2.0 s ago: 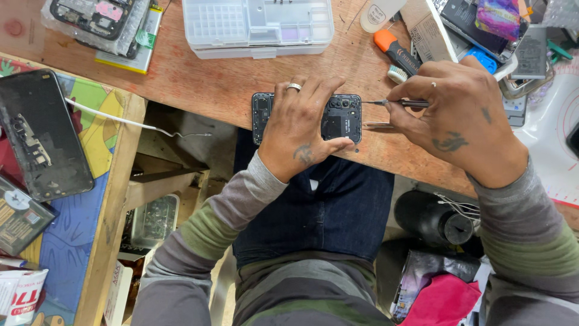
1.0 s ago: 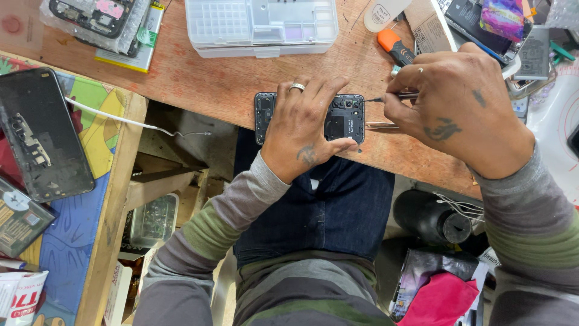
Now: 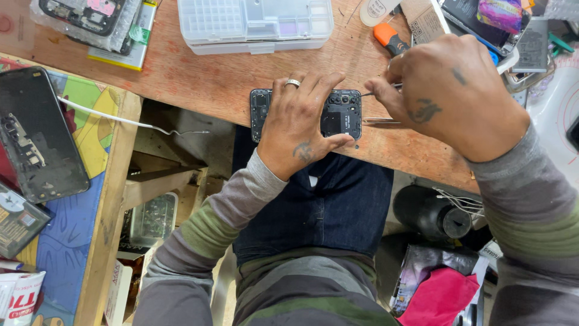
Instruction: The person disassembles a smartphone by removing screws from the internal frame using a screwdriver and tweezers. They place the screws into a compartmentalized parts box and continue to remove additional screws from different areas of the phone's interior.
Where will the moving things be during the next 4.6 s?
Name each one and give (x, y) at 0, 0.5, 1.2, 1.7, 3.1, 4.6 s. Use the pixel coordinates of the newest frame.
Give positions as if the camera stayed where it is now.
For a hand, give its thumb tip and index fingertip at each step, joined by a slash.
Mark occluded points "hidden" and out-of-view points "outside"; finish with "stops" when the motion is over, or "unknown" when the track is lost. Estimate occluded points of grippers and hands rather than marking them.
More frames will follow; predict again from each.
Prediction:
silver precision screwdriver with red cap: (394, 86) (387, 91) (395, 88) (400, 86) (414, 88) (414, 88)
metal tweezers: (389, 121) (389, 121) (389, 121) (389, 121) (386, 101) (375, 110)
left hand: (354, 150)/(339, 77) (355, 151)/(341, 75) (356, 150)/(341, 75) (354, 149)/(342, 75) (358, 151)/(344, 76) (347, 107)/(345, 103)
right hand: (378, 85)/(393, 82) (384, 101)/(378, 89) (381, 97)/(389, 78) (397, 96)/(387, 86) (395, 118)/(385, 99) (382, 118)/(378, 104)

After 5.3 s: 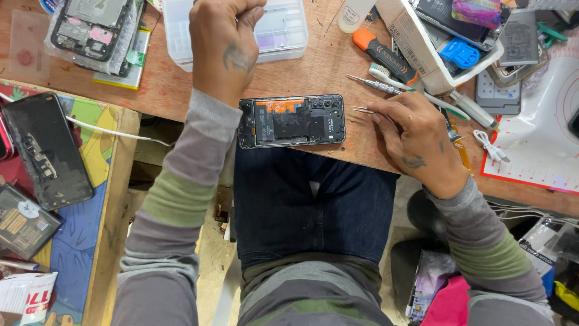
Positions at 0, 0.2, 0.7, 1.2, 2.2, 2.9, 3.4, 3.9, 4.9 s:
silver precision screwdriver with red cap: (384, 87) (384, 87) (381, 86) (371, 99) (326, 83) (309, 88) (321, 84) (327, 82) (372, 81)
metal tweezers: (369, 110) (368, 112) (373, 113) (373, 113) hidden hidden hidden hidden (373, 97)
left hand: (264, 5)/outside (300, 71)/(298, 76) (340, 143)/(318, 87) (326, 151)/(308, 80) (327, 149)/(303, 80) (327, 149)/(303, 80) (326, 149)/(302, 80) (326, 149)/(301, 81) (327, 150)/(307, 78)
right hand: (374, 116)/(373, 105) (373, 117)/(374, 110) (386, 96)/(395, 92) (367, 104)/(373, 93) (308, 87)/(330, 78) (307, 96)/(299, 54) (314, 92)/(317, 60) (327, 95)/(328, 79) (379, 103)/(381, 96)

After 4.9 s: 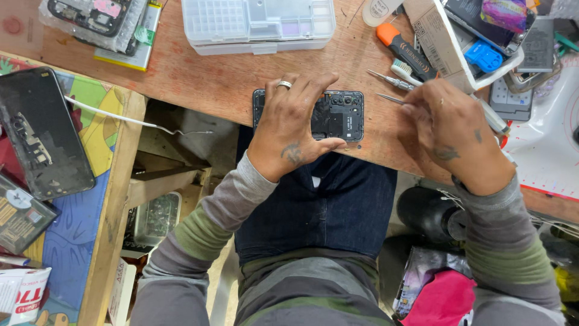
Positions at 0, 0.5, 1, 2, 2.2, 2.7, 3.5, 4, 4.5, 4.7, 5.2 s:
metal tweezers: (398, 101) (349, 89) (350, 87) (346, 85) (347, 85) (348, 81) (351, 80) (351, 79) (344, 89) (344, 92) (346, 98)
left hand: (345, 151)/(334, 75) (342, 149)/(329, 74) (343, 150)/(330, 76) (345, 149)/(331, 77) (345, 149)/(331, 77) (345, 148)/(331, 76) (346, 149)/(332, 78) (345, 149)/(333, 77) (344, 150)/(331, 78) (345, 142)/(330, 78) (332, 109)/(331, 96)
right hand: (404, 107)/(407, 100) (377, 86)/(355, 85) (377, 87)/(360, 85) (381, 90)/(347, 85) (384, 88)/(350, 86) (383, 85)/(352, 85) (382, 80)/(350, 86) (381, 81)/(351, 86) (371, 93)/(352, 86) (364, 96)/(352, 87) (373, 96)/(355, 88)

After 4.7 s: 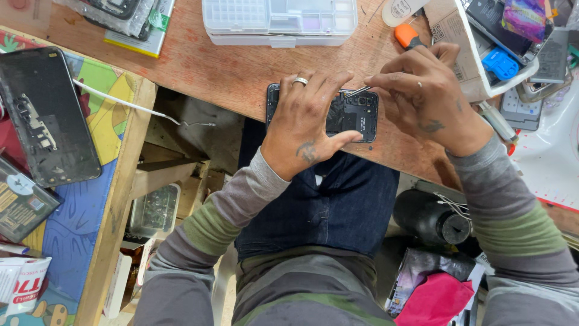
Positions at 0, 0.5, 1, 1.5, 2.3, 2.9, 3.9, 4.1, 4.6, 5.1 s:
silver precision screwdriver with red cap: hidden hidden (411, 86) (411, 86) (406, 86) (420, 99) (394, 76) (399, 77) (396, 82) (407, 80)
metal tweezers: (364, 90) (367, 96) (416, 99) (424, 123) (410, 118) stops
left hand: (359, 141)/(348, 75) (348, 107)/(349, 94) (334, 61)/(331, 63) (315, 10)/outside (364, 153)/(348, 72) (360, 148)/(348, 70) stops
right hand: (380, 95)/(370, 85) (390, 95)/(372, 87) (421, 101)/(416, 91) (422, 122)/(425, 111) (415, 99)/(421, 94) (411, 99)/(413, 87) (385, 85)/(390, 75) (387, 83)/(397, 69) (388, 96)/(387, 53) (398, 95)/(398, 64)

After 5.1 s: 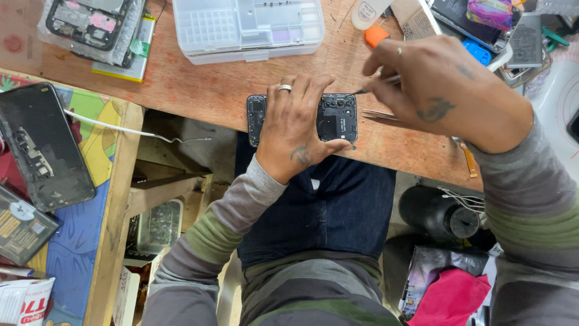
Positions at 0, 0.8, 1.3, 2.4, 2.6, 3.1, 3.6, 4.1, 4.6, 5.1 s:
silver precision screwdriver with red cap: (384, 82) (395, 90) (395, 90) (395, 90) (395, 90) (395, 90) (400, 91) (397, 85) (393, 98) (369, 91)
metal tweezers: (391, 117) (398, 116) (380, 99) (363, 106) (360, 113) (388, 113) (386, 119) stops
left hand: (348, 152)/(329, 77) (353, 152)/(333, 77) (353, 155)/(332, 78) (346, 119)/(343, 93) (341, 112)/(341, 109) (290, 10)/(287, 13) (329, 93)/(326, 71) (351, 153)/(335, 81) (350, 155)/(330, 79) (348, 153)/(330, 80)
right hand: (376, 97)/(373, 68) (407, 125)/(409, 111) (401, 113)/(387, 95) (385, 113)/(368, 100) (380, 121)/(363, 106) (392, 121)/(393, 110) (404, 105)/(411, 94) (398, 102)/(409, 98) (384, 101)/(387, 91) (367, 97)/(369, 87)

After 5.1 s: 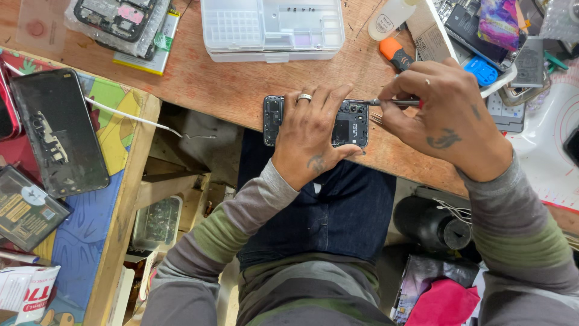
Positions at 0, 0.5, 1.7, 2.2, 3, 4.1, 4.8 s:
silver precision screwdriver with red cap: (391, 102) (373, 95) (393, 90) (393, 95) (429, 96) stops
metal tweezers: (382, 121) (382, 121) (382, 121) (391, 125) (402, 130) (370, 104) (369, 105)
left hand: (361, 160)/(349, 88) (362, 160)/(351, 86) (368, 159)/(350, 84) (365, 159)/(349, 86) (366, 158)/(350, 84) (367, 157)/(351, 84) (362, 129)/(353, 89)
right hand: (386, 107)/(388, 98) (362, 96)/(394, 91) (368, 97)/(380, 68) (372, 105)/(382, 65) (411, 118)/(421, 114) (391, 129)/(380, 105) (390, 115)/(381, 104)

